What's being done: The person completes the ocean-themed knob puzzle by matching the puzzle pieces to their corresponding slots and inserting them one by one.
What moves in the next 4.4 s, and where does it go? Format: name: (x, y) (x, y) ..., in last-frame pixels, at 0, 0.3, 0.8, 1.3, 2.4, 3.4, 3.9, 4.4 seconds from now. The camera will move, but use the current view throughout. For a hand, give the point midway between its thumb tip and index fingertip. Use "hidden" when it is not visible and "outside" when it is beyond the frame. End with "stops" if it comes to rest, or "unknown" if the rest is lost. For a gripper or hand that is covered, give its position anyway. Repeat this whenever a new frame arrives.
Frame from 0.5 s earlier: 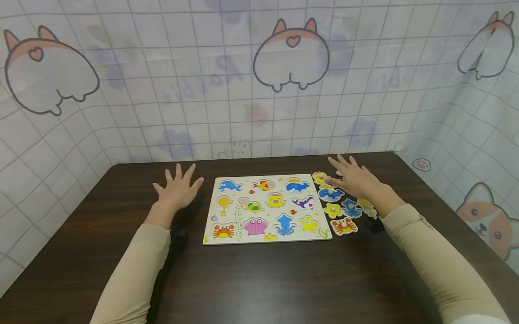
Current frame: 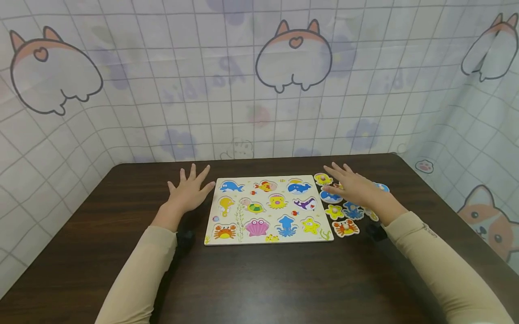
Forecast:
blue whale puzzle piece: (331, 196) (331, 196) (331, 196) (331, 196) (331, 196) (328, 188) (319, 186) (307, 185)
right hand: (320, 177) (319, 181) (320, 183) (320, 185) (327, 193) (325, 184) (317, 182) (306, 181)

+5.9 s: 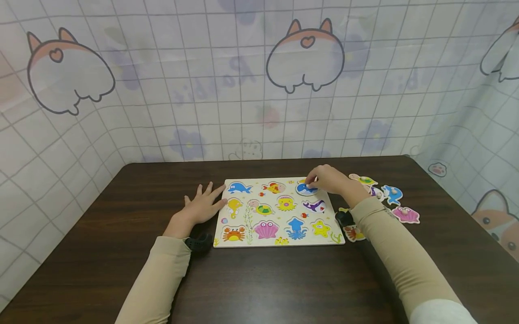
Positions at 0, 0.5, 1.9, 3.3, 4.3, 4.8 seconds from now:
orange and yellow fish puzzle piece: hidden hidden (355, 190) (355, 189) (355, 184) (350, 179)
right hand: (304, 185) (303, 185) (330, 177) (353, 186) (352, 183) (345, 177)

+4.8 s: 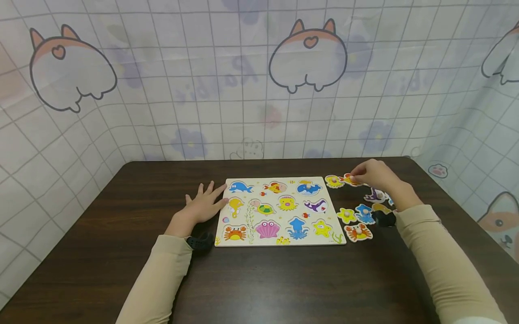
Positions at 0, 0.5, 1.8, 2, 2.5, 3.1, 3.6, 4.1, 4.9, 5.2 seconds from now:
orange and yellow fish puzzle piece: (352, 179) (334, 178) (297, 181) (293, 182) (282, 184) (275, 186) stops
right hand: (346, 178) (330, 175) (295, 179) (290, 180) (280, 181) (273, 183) (273, 184) (272, 184) (273, 185) (274, 181)

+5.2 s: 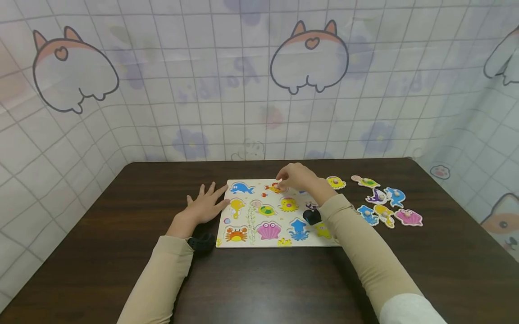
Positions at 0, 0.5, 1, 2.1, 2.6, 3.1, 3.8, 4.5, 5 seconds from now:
round yellow sea creature puzzle piece: (336, 183) hidden hidden (336, 182) (335, 183) (336, 184) (340, 180) (332, 182) (321, 186)
right hand: (276, 182) (286, 178) (308, 173) (334, 178) (332, 180) (332, 181) (336, 178) (326, 180) (316, 184)

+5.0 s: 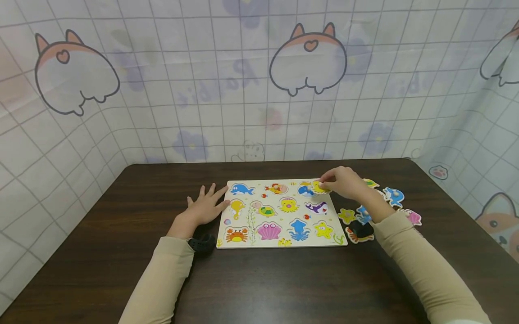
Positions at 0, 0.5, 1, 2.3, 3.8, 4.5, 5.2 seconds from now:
round yellow sea creature puzzle piece: (320, 186) (309, 191) (297, 199) (288, 204) stops
right hand: (316, 184) (305, 191) (294, 198) (286, 202) (292, 196) (315, 201) (338, 211)

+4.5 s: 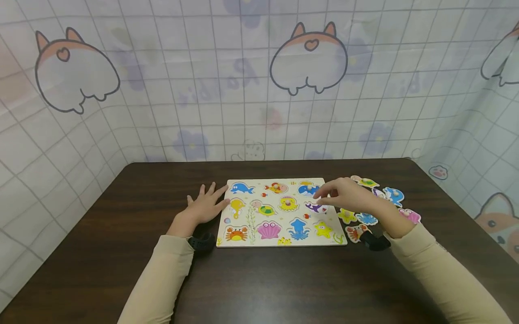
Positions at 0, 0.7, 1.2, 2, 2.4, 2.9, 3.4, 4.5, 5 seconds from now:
yellow starfish puzzle piece: (347, 215) (347, 215) (348, 216) (348, 213) (344, 215) (334, 219) (326, 225) (324, 229) (324, 230)
right hand: (315, 201) (338, 210) (341, 213) (342, 211) (337, 213) (329, 218) (323, 223) (318, 227) (318, 227)

